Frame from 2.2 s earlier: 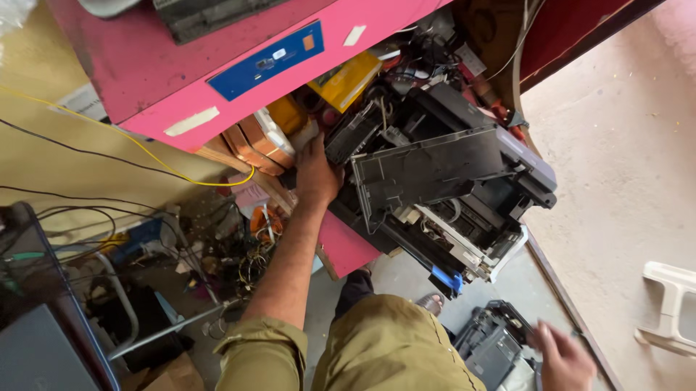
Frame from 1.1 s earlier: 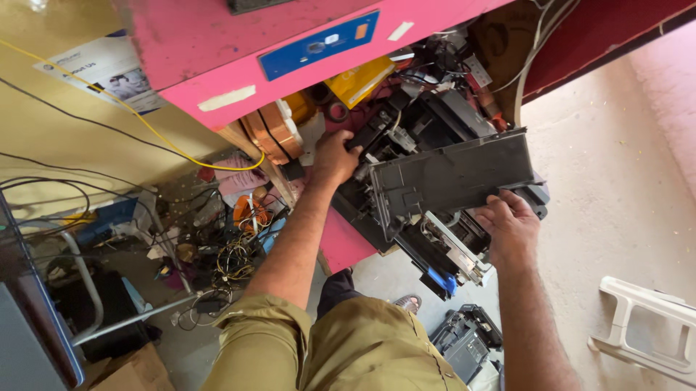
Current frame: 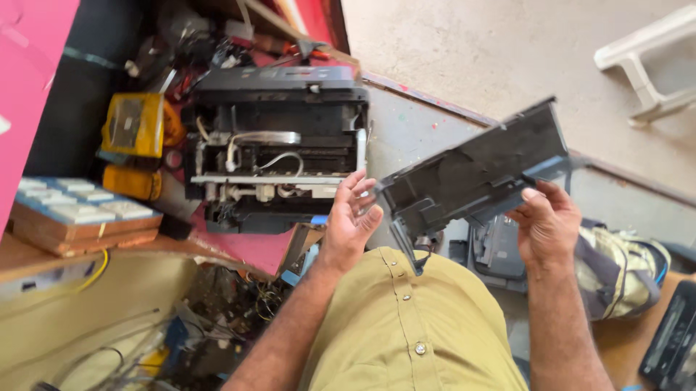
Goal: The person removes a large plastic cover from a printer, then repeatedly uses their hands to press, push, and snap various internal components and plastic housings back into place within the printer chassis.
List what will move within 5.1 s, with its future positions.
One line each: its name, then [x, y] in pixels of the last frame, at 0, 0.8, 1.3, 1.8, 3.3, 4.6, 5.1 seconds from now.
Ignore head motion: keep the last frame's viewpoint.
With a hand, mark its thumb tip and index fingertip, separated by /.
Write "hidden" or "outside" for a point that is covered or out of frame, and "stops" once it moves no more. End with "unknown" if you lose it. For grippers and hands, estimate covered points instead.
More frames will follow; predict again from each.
black plastic printer side cover: [474, 179] [476, 173] [461, 178] [455, 196] [514, 197] [492, 188] [500, 189]
left hand: [378, 214]/[360, 172] [403, 212]/[387, 172] [384, 207]/[376, 174] [369, 214]/[377, 191] [305, 328]/[283, 339] [302, 315]/[296, 320] [300, 305]/[292, 307]
right hand: [528, 194]/[535, 183] [538, 200]/[519, 171] [494, 210]/[495, 179] [548, 236]/[512, 208] [543, 207]/[501, 184] [523, 196]/[478, 176] [532, 195]/[486, 179]

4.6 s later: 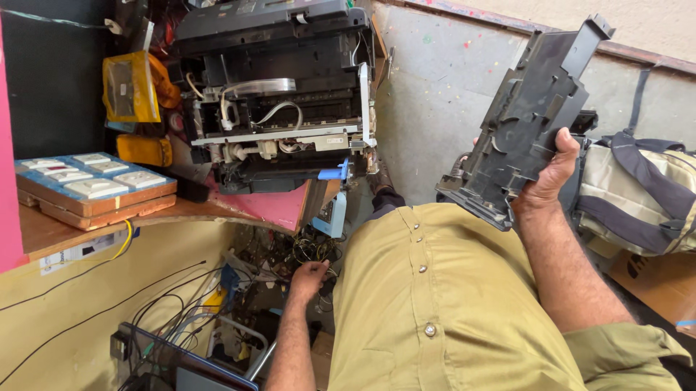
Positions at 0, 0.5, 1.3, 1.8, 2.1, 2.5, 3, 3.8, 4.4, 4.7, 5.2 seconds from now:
black plastic printer side cover: [526, 122] [539, 122] [666, 151] outside outside [650, 132] [604, 129] [541, 154] [471, 114] [445, 112] [409, 124]
left hand: [329, 263]/[324, 267] [326, 254]/[320, 256] [328, 255]/[323, 257] [326, 257]/[322, 260] [327, 259]/[321, 261] [329, 259]/[324, 260] [322, 261]/[317, 263] [238, 196]/[232, 194] [210, 138]/[179, 129] [265, 96]/[241, 76] [354, 57]/outside
right hand: [567, 129]/[511, 107] [580, 128]/[521, 110] [690, 141]/[573, 103] outside/[617, 86] outside/[612, 83] outside/[610, 73] outside/[598, 86] [592, 145]/[543, 104] [491, 122]/[465, 108] [459, 111]/[433, 110] [420, 121]/[407, 111]

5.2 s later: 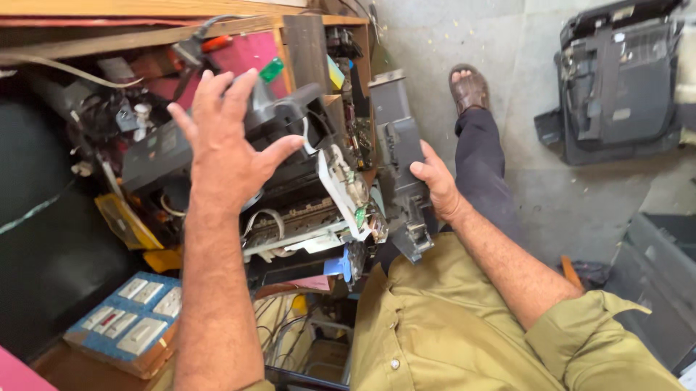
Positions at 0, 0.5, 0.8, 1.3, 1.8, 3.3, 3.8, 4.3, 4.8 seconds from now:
black plastic printer side cover: [402, 165] [392, 194] [391, 190] [379, 203] [379, 201] [417, 197] [411, 220] [411, 242] [401, 259]
left hand: [300, 146]/[253, 73] [318, 165]/[282, 108] [318, 167]/[276, 114] [290, 127]/[267, 102] [311, 146]/[268, 102] unknown
right hand: [413, 165]/[396, 143] [407, 200]/[392, 170] [409, 197]/[385, 167] [389, 221]/[386, 164] [386, 226]/[394, 167] [427, 214]/[408, 182] [416, 240]/[412, 189] [419, 264]/[413, 215] [410, 270]/[395, 232]

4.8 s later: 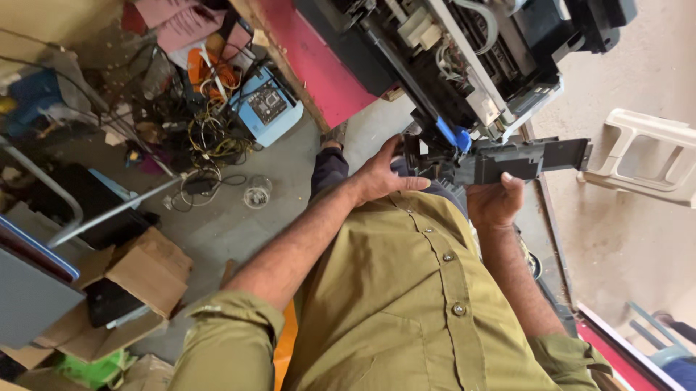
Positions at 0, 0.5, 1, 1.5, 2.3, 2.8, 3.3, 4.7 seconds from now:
black plastic printer side cover: [500, 163] [504, 153] [510, 153] [527, 141] [514, 111] [517, 111] [521, 113] [527, 116]
left hand: [425, 186]/[408, 134] [435, 184]/[414, 134] [439, 178]/[427, 142] [449, 175]/[441, 148] [439, 169]/[420, 146] [450, 169]/[425, 150] [455, 168]/[438, 152] [460, 172]/[440, 146]
right hand: [507, 175]/[499, 144] [519, 161]/[511, 128] [520, 161]/[510, 130] [539, 152]/[532, 127] [521, 130]/[530, 100] [533, 125]/[528, 97] [535, 129]/[526, 97] [536, 130]/[509, 114]

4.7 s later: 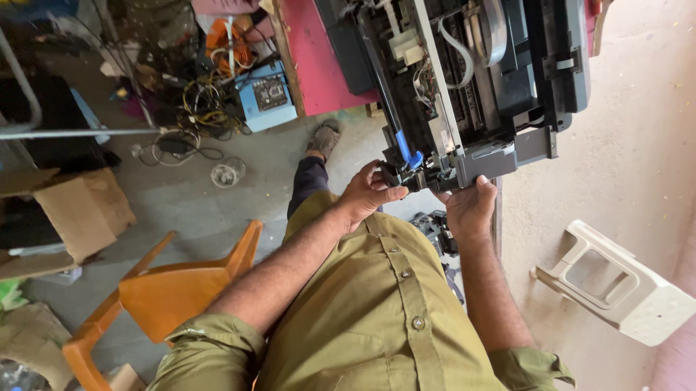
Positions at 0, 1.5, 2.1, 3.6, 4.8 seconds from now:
black plastic printer side cover: [476, 163] [460, 162] [453, 165] [473, 168] [420, 184]
left hand: [403, 193]/[397, 168] [505, 104]/[532, 74] [518, 90]/[560, 57] [404, 210]/[428, 169] [370, 180]/[423, 161]
right hand: [481, 179]/[464, 159] [458, 174]/[465, 161] [451, 174]/[460, 160] [457, 175]/[473, 164] [397, 173]/[423, 189]

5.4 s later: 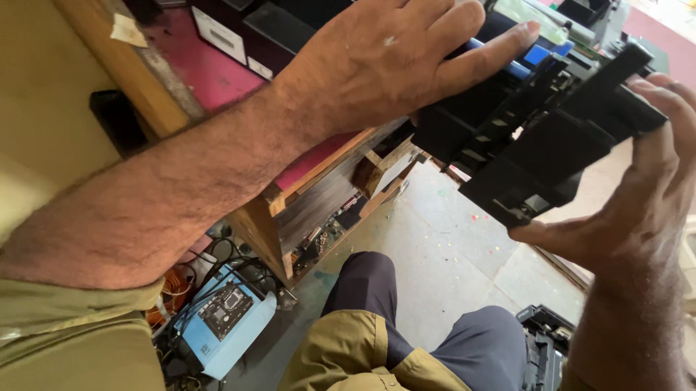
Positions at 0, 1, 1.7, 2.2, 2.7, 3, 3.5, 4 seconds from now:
black plastic printer side cover: [565, 141] [566, 164] [579, 142] [574, 155] [543, 127] [544, 127] [535, 127] [543, 118]
left hand: [450, 49]/[514, 29] [472, 48]/[493, 29] [458, 64]/[499, 39] [446, 76]/[492, 46] [446, 70]/[492, 43] [450, 72]/[499, 45] [466, 67]/[513, 36] [468, 71]/[505, 48]
right hand: [496, 223]/[631, 98] [494, 191]/[611, 184] [486, 182]/[600, 183] [492, 189]/[587, 200] [482, 194]/[582, 111] [477, 188]/[588, 108] [475, 183]/[584, 100] [479, 187]/[607, 114]

